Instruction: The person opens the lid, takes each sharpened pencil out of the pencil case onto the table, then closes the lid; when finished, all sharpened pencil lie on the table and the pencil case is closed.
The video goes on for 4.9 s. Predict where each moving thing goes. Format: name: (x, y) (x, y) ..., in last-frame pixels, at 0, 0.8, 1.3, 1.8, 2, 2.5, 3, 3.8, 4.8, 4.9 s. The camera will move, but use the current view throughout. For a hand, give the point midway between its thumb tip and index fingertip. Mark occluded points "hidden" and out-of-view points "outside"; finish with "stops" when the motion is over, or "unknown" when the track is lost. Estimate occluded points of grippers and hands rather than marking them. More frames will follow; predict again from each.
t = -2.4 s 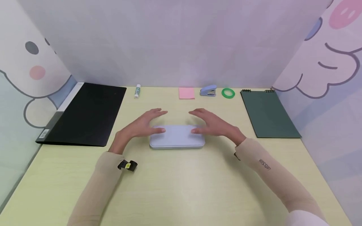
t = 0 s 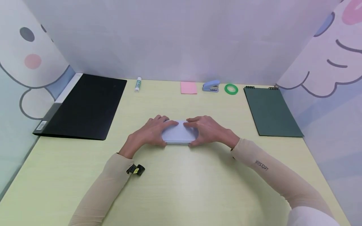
light blue pencil case: (178, 132) (178, 133) (178, 133) (178, 130) (178, 128) (178, 125) stops
left hand: (171, 134) (171, 134) (165, 127) (159, 114) (159, 113) (162, 122) (162, 132) stops
right hand: (186, 136) (187, 136) (189, 128) (193, 110) (193, 105) (193, 98) (191, 97) (190, 93) (181, 129) (181, 128)

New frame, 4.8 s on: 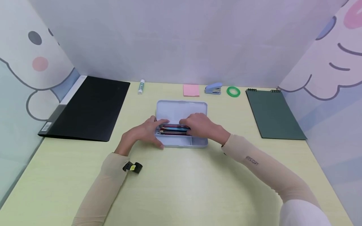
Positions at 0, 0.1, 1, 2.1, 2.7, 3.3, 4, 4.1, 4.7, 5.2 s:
blue pencil: (182, 129) (182, 130) (183, 130) (196, 124) (214, 109) (227, 109) (229, 111) stops
right hand: (184, 131) (183, 130) (180, 131) (194, 124) (215, 110) (227, 109) (230, 112) stops

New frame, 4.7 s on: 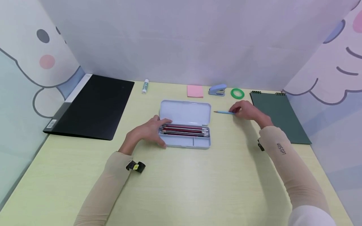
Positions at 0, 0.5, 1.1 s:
right hand: (235, 114) (234, 112) (219, 104)

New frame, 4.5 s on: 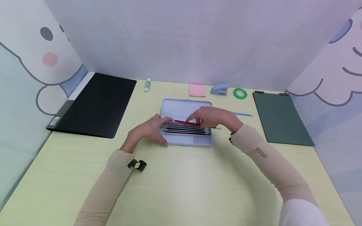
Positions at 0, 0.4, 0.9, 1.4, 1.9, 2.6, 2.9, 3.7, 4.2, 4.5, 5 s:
red pencil: (196, 124) (207, 121) (225, 120) (240, 119) (236, 118) (234, 117) stops
right hand: (194, 124) (207, 121) (226, 120) (242, 119) (240, 119) (240, 116) (240, 115) (242, 113) (235, 108) (220, 109) (194, 128)

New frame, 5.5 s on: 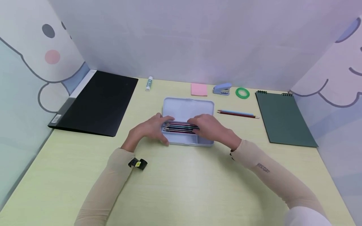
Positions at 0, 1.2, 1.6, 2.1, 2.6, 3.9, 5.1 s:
pale green pencil: hidden hidden (186, 127) (188, 126) (190, 126) (230, 116) (236, 120)
right hand: (190, 129) (186, 128) (184, 128) (184, 126) (187, 127) (229, 116) (240, 121)

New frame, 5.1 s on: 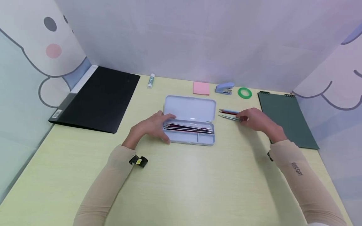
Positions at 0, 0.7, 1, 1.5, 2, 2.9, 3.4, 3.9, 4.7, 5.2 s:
black pencil: hidden hidden hidden hidden hidden hidden (188, 127) (190, 127) (201, 125) (212, 124)
right hand: (242, 121) (245, 118) (246, 117) (247, 115) (245, 112) (195, 126) (190, 127) (189, 127) (200, 127) (211, 125)

